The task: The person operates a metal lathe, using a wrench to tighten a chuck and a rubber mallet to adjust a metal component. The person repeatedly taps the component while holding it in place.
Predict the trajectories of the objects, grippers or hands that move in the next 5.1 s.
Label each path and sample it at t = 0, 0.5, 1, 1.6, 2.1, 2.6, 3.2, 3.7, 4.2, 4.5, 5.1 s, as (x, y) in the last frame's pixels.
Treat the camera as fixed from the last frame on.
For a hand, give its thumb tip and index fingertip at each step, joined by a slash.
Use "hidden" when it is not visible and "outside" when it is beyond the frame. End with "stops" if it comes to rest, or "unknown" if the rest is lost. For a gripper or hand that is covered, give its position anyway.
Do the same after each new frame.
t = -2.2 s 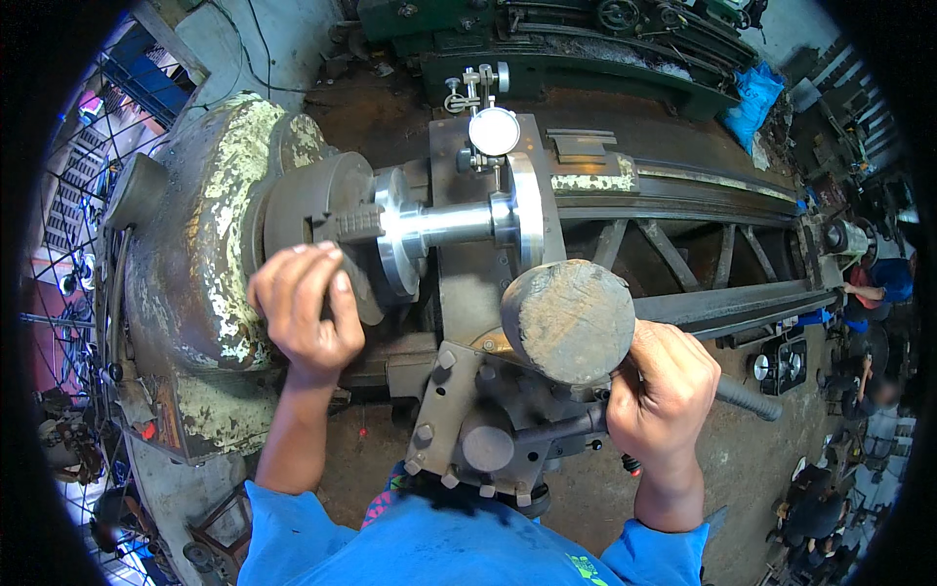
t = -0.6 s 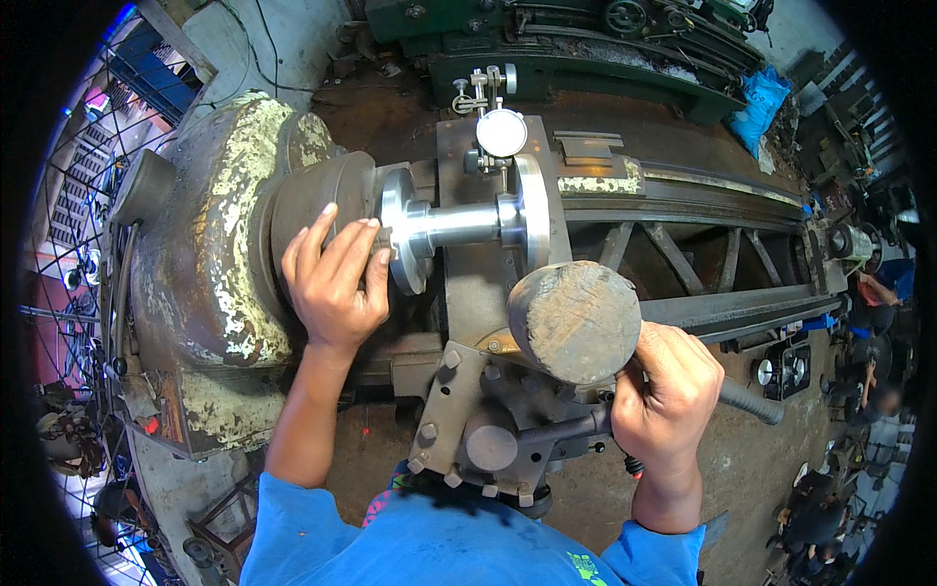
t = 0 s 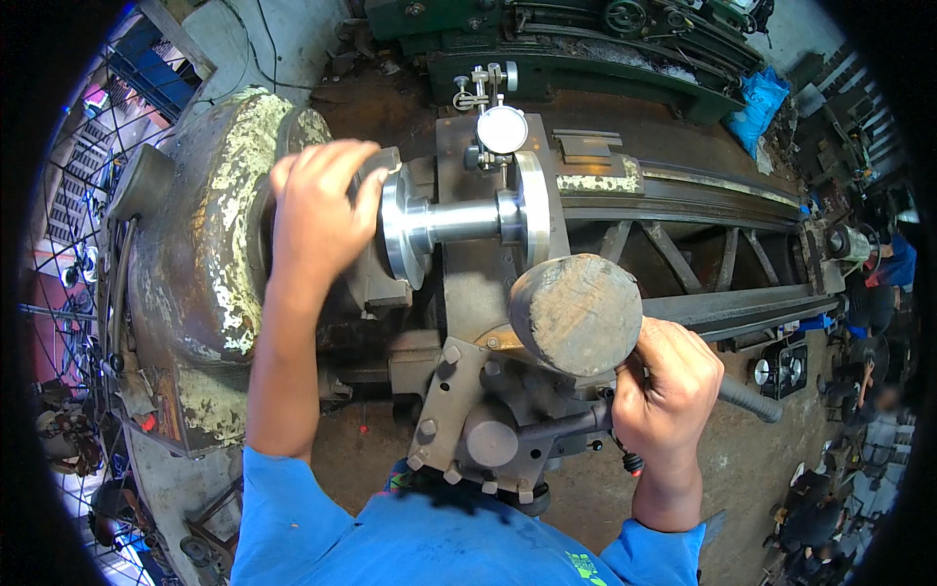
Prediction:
rubber mallet: (578, 315) (666, 152) (596, 122) (586, 132) (584, 130) (590, 115) (594, 114) (598, 101) (606, 117) (579, 130) (601, 120)
left hand: (374, 174)/(369, 151) (387, 183)/(380, 159) (383, 210)/(375, 180) (383, 225)/(378, 192) (384, 231)/(377, 197) (385, 232)/(378, 198) (385, 231)/(378, 198) (385, 244)/(378, 209) stops
right hand: (615, 352)/(621, 319) (689, 201)/(690, 186) (624, 153)/(628, 145) (613, 158)/(615, 148) (614, 155)/(616, 146) (619, 144)/(621, 138) (627, 141)/(627, 131) (631, 132)/(633, 119) (639, 152)/(638, 133) (623, 157)/(615, 137) (641, 155)/(630, 128)

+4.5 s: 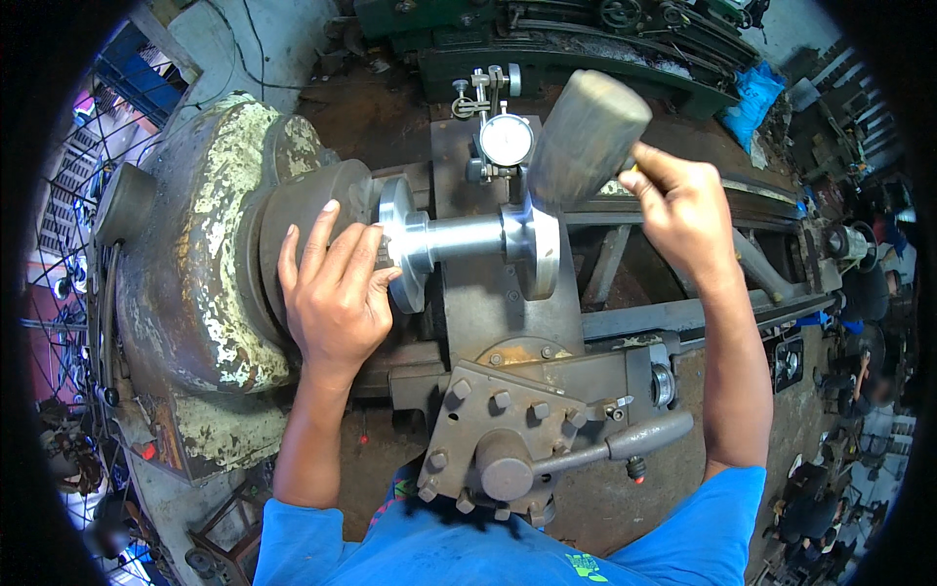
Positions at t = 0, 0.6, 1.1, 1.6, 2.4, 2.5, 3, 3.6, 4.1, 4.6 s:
rubber mallet: (589, 141) (612, 130) (611, 125) (625, 99) (595, 134) (609, 116) (614, 127) (608, 122) (666, 80) (553, 358)
right hand: (635, 172)/(627, 149) (654, 169)/(642, 140) (650, 160)/(644, 132) (662, 146)/(656, 120) (635, 166)/(626, 137) (654, 150)/(646, 124) (657, 150)/(651, 124) (651, 157)/(641, 131) (697, 133)/(691, 107) (627, 402)/(613, 336)

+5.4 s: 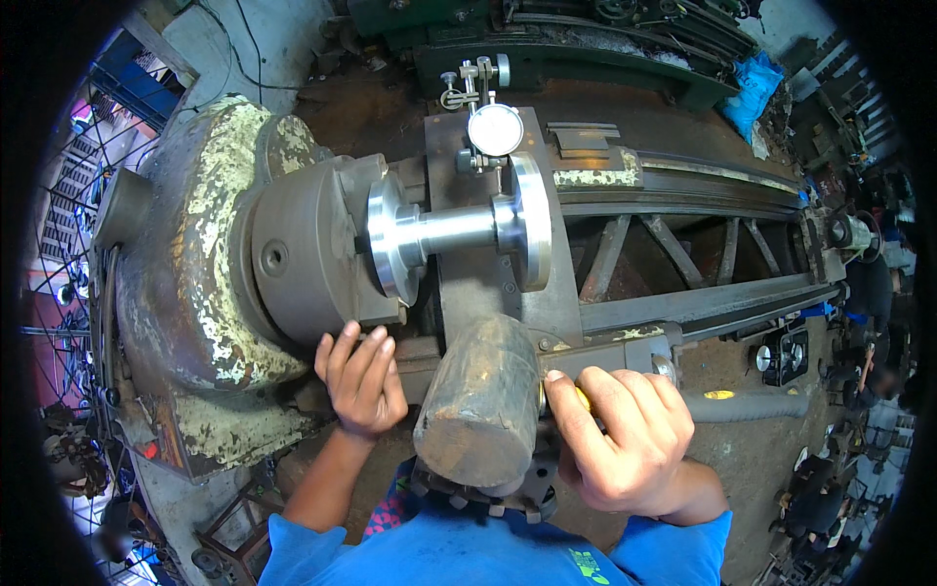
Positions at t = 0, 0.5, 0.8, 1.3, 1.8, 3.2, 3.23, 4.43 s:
left hand: (385, 360)/(387, 339) (320, 306)/(321, 282) (365, 262)/(358, 219) (395, 352)/(390, 324) (361, 345)/(358, 332) (362, 216)/(357, 170) (362, 221)/(356, 175) (348, 175)/(338, 140)
right hand: (572, 439)/(564, 378) (564, 424)/(558, 380) (563, 423)/(557, 379) (573, 441)/(564, 375) (563, 425)/(557, 376) stops

